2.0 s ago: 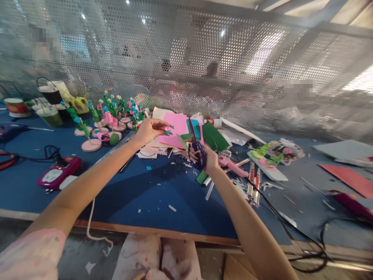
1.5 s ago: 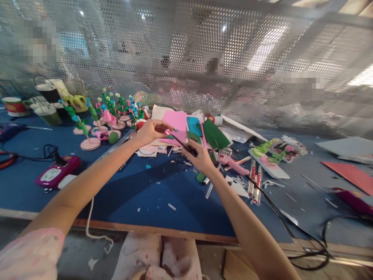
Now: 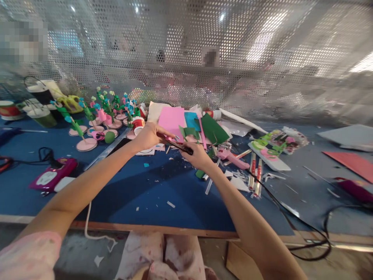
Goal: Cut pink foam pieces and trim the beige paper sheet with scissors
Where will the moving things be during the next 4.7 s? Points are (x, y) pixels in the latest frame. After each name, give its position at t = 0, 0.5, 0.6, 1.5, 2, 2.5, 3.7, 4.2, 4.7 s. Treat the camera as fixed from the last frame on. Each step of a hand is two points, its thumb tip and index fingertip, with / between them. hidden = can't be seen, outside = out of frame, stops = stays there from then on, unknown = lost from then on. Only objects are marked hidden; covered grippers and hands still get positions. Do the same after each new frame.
dark blue-handled scissors: (180, 145) (180, 148) (181, 148) (185, 146) (191, 140) (197, 154) (201, 154) stops
small pink foam flower: hidden hidden hidden hidden (168, 134) (171, 137) (171, 146) (173, 149) (172, 151)
small teal foam strip: hidden hidden hidden hidden (169, 140) hidden (176, 147) (171, 142) (171, 145)
left hand: (170, 143)/(174, 137) (174, 148)/(176, 142) (175, 148)/(176, 143) (175, 147)/(180, 141) (172, 140)/(173, 131) (173, 140)/(179, 126) (174, 145)/(168, 146) (171, 144)/(173, 151) (171, 146)/(174, 149)
right hand: (182, 152)/(182, 152) (182, 155)/(183, 155) (182, 156)/(183, 155) (182, 154)/(186, 154) (186, 141)/(191, 145) (194, 138)/(201, 139) (176, 143)/(176, 155) (175, 146)/(175, 154) (175, 147)/(175, 155)

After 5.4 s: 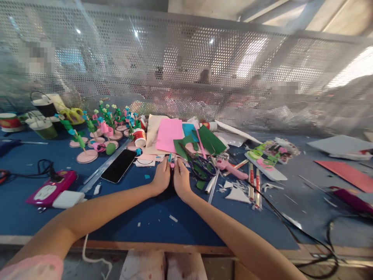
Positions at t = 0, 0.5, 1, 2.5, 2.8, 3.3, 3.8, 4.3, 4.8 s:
small pink foam flower: (173, 166) (171, 167) (173, 162) (174, 167) (174, 168) (176, 161) (177, 157) (174, 157) (163, 186)
small teal foam strip: (170, 158) (169, 160) (171, 155) (172, 160) (173, 161) (173, 153) (183, 161) (180, 165) (176, 160)
left hand: (170, 160)/(174, 157) (170, 161)/(173, 161) (171, 157)/(171, 162) (174, 161)/(179, 163) (174, 163)/(177, 166) (174, 156)/(177, 160) (177, 160)/(181, 151) (177, 163)/(178, 153) (173, 159)/(174, 158)
right hand: (175, 162)/(172, 167) (175, 163)/(171, 168) (176, 160)/(175, 168) (177, 163)/(178, 172) (178, 163)/(175, 170) (180, 159)/(180, 167) (194, 151)/(185, 157) (179, 156)/(174, 162) (176, 156)/(174, 164)

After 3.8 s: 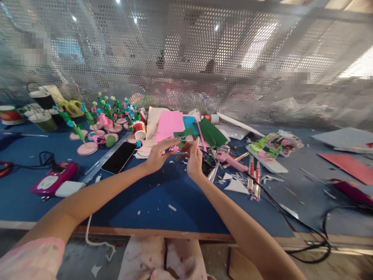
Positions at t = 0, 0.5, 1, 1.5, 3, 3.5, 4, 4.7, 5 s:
small pink foam flower: (176, 149) (173, 148) (162, 177) (162, 177) (173, 151) (175, 158) stops
small teal foam strip: (182, 153) (180, 157) (175, 152) (164, 125) (170, 146) (172, 148) (172, 149) (175, 151) (174, 152)
left hand: (176, 152)/(181, 142) (176, 155)/(177, 145) (172, 151)/(173, 150) (164, 128)/(160, 131) (173, 148)/(172, 155) (174, 149)/(172, 159) (174, 149)/(175, 159) (176, 152)/(180, 154) (175, 153)/(180, 154)
right hand: (194, 143)/(184, 149) (178, 147)/(173, 154) (175, 147)/(174, 156) (148, 183)/(158, 173) (173, 154)/(172, 159) (175, 152)/(174, 159) (177, 151)/(178, 159) stops

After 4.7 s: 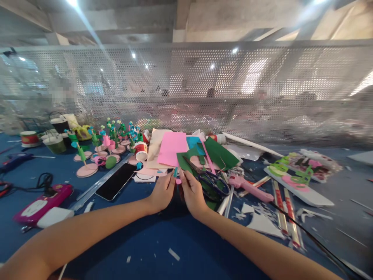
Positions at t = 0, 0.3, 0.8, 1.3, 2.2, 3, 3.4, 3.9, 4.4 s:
small pink foam flower: (178, 181) (177, 183) (177, 186) (178, 181) (177, 174) (178, 175) (178, 176) (177, 171) (178, 176)
small teal foam strip: (176, 173) (175, 174) (175, 176) (174, 173) (182, 181) (182, 181) (180, 182) (181, 173) (182, 179)
left hand: (177, 174)/(182, 177) (176, 175)/(183, 177) (176, 177)/(183, 183) (177, 175)/(182, 181) (179, 178)/(175, 174) (177, 176)/(177, 175) (178, 178)/(175, 176) (179, 174)/(177, 178) (178, 177)/(179, 180)
right hand: (180, 174)/(180, 184) (179, 175)/(179, 184) (180, 178)/(179, 187) (182, 176)/(182, 184) (186, 169)/(179, 177) (182, 167)/(179, 180) (179, 170)/(178, 180) stops

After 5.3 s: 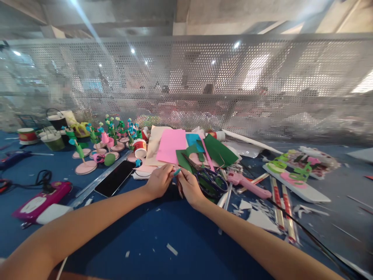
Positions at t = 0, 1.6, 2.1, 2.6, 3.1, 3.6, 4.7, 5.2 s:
left hand: (175, 172)/(174, 177) (178, 180)/(175, 181) (173, 170)/(174, 178) (173, 173)/(176, 181) (177, 171)/(176, 177) stops

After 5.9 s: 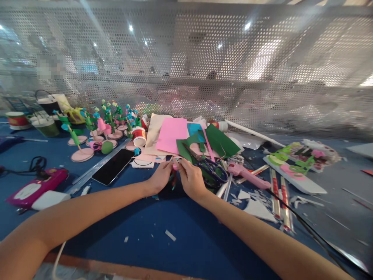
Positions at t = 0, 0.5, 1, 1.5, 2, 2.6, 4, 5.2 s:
left hand: (178, 160)/(174, 172) (176, 158)/(178, 165) (177, 161)/(182, 161) (174, 160)/(180, 162) (176, 161)/(180, 164) (176, 165)/(182, 165) (175, 162)/(175, 170) (175, 159)/(176, 167)

